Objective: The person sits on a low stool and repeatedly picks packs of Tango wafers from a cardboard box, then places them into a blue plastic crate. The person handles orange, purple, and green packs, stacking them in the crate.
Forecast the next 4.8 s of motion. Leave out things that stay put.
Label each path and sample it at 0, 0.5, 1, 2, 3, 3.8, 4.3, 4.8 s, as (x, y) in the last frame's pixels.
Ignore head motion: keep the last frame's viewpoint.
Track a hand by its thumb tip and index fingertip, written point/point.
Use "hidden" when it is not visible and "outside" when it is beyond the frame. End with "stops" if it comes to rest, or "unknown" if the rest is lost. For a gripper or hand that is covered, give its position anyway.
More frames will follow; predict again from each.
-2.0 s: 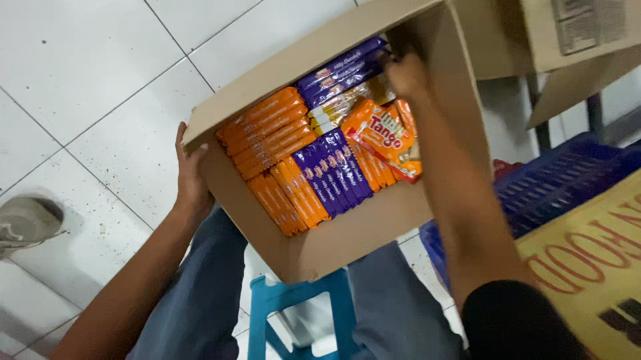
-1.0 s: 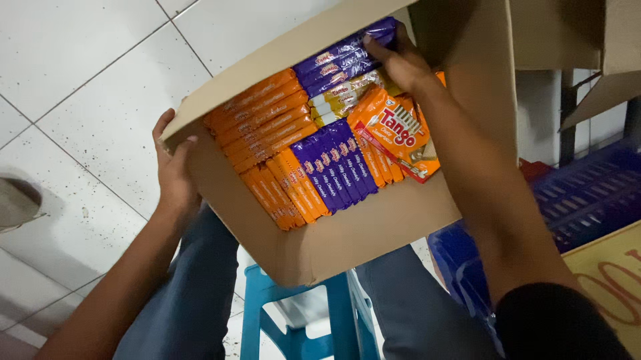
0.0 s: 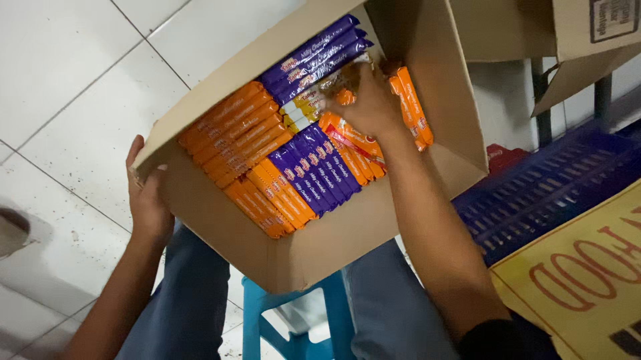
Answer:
bunch of small orange Tango packs: (356, 125) (385, 92) (439, 68) (404, 45) (399, 34) (396, 35) (393, 40) (391, 41)
left hand: (163, 167)/(140, 141) (178, 181)/(92, 153) (355, 114)/(368, 79) (344, 128)/(347, 87) (348, 130)/(359, 81) (353, 136)/(359, 83) (348, 133)/(360, 83) (348, 135)/(356, 87)
right hand: (318, 105)/(357, 69) (365, 137)/(405, 83) (404, 86)/(488, 81) (371, 53)/(436, 50) (381, 51)/(426, 39) (360, 51)/(386, 36) (374, 68)/(385, 43) (360, 48)/(366, 37)

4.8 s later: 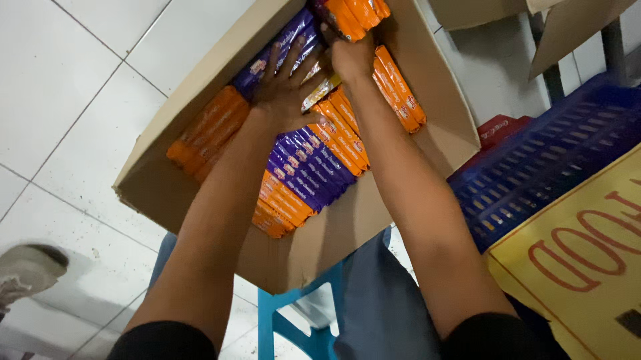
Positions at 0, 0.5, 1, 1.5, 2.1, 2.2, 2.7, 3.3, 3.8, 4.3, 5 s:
bunch of small orange Tango packs: (356, 15) outside stops
left hand: (324, 121)/(327, 70) (204, 232)/(201, 211) outside outside outside outside outside outside outside outside outside
right hand: (324, 28)/(330, 15) (305, 162)/(314, 115) (448, 359)/(404, 326) outside outside outside outside outside outside outside outside

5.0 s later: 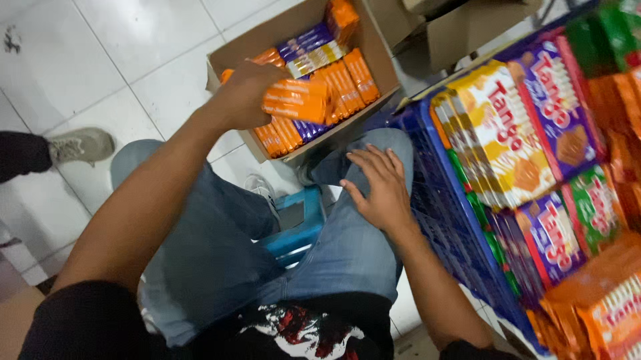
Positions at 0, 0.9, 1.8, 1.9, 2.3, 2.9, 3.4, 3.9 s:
stack of long orange Tango packs: (280, 97) (268, 128) (258, 126) (258, 125) (258, 126) (257, 118) (263, 121) (263, 121)
left hand: (272, 106)/(288, 91) (274, 135)/(283, 133) (290, 158)/(280, 150) (284, 162)/(286, 144) (290, 157)/(287, 156) (293, 148)/(299, 141) (294, 144)/(290, 138) (332, 81)/(323, 72)
right hand: (342, 182)/(347, 156) (335, 143)/(337, 138) (333, 152)/(335, 143) (334, 151)/(336, 143) (333, 149)/(336, 141) (334, 150)/(336, 142) (331, 153)/(333, 142) (337, 157)/(337, 149)

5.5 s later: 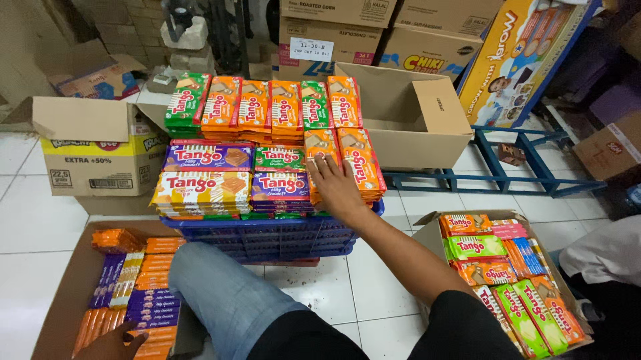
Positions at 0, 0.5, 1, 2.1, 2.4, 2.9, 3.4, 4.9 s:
stack of long orange Tango packs: (324, 162) (319, 168) (282, 170) (84, 257) (124, 298) (140, 325) (143, 329) (146, 334)
right hand: (314, 207)/(307, 161) (316, 211)/(307, 172) (289, 214)/(275, 181) (200, 308)/(176, 295) (188, 302)/(172, 292) (175, 291)/(170, 289) (183, 295)/(176, 293) (183, 293)/(179, 291)

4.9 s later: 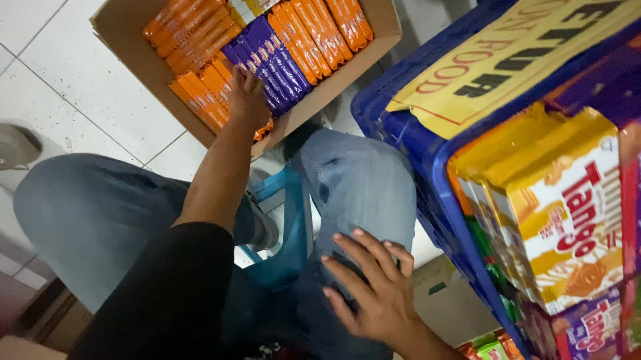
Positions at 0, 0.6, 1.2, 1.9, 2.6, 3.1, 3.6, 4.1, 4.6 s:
stack of long orange Tango packs: outside outside outside outside outside outside outside (265, 76) (254, 59)
left hand: (266, 106)/(261, 93) (306, 90)/(313, 92) (413, 290)/(414, 270) (390, 221)/(393, 210) (402, 276)/(404, 257) outside/(482, 338) outside/(279, 237) (240, 109)/(262, 45) (260, 66)/(278, 64)
right hand: (326, 288)/(323, 258) (344, 315)/(344, 305) outside outside outside outside outside (331, 315)/(332, 276) (347, 275)/(343, 245)

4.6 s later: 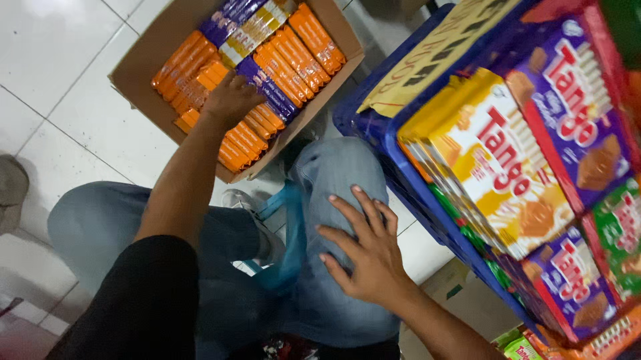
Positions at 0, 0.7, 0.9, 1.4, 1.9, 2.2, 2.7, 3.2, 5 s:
stack of long orange Tango packs: (240, 98) (245, 110) (243, 111) (244, 108) (240, 106) (240, 107) (250, 113) (250, 113) hidden
left hand: (246, 104)/(261, 100) (266, 135)/(285, 122) (265, 135)/(282, 123) (278, 140)/(286, 127) (283, 141)/(286, 114) (272, 124)/(271, 106) (265, 160)/(248, 129) (275, 168)/(267, 148) unknown
right hand: (321, 256)/(317, 232) (324, 243)/(319, 227) (326, 245)/(321, 228) (329, 247)/(323, 232) (327, 246)/(320, 229) (327, 245)/(322, 229) (326, 254)/(322, 236) (328, 273)/(324, 253) outside

